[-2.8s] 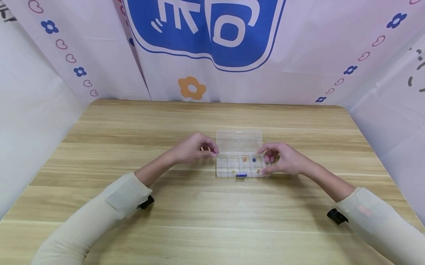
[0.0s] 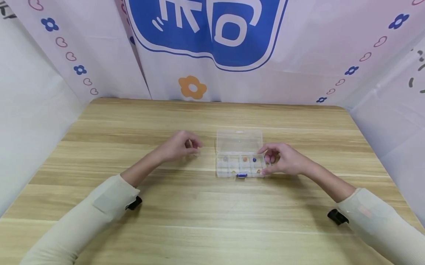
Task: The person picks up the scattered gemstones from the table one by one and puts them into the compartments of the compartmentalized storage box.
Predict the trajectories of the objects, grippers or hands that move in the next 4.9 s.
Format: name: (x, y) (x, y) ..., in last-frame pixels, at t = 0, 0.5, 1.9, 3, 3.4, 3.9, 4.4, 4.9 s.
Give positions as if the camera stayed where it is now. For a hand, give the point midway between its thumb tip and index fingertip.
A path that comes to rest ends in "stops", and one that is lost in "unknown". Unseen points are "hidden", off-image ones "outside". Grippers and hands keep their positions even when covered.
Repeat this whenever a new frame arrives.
small clear whitish gemstone: hidden (199, 153) (201, 153) (209, 154) (214, 156) (217, 160) (221, 162) (224, 164)
left hand: (195, 150) (194, 155) (195, 154) (202, 155) (207, 157) (210, 161) (214, 163) (217, 163)

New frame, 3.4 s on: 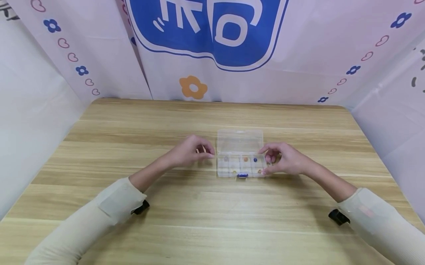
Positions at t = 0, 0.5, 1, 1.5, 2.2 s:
small clear whitish gemstone: (214, 156) (218, 160) (222, 162) (224, 164) hidden
left hand: (207, 157) (211, 161) (215, 163) (218, 163) unknown

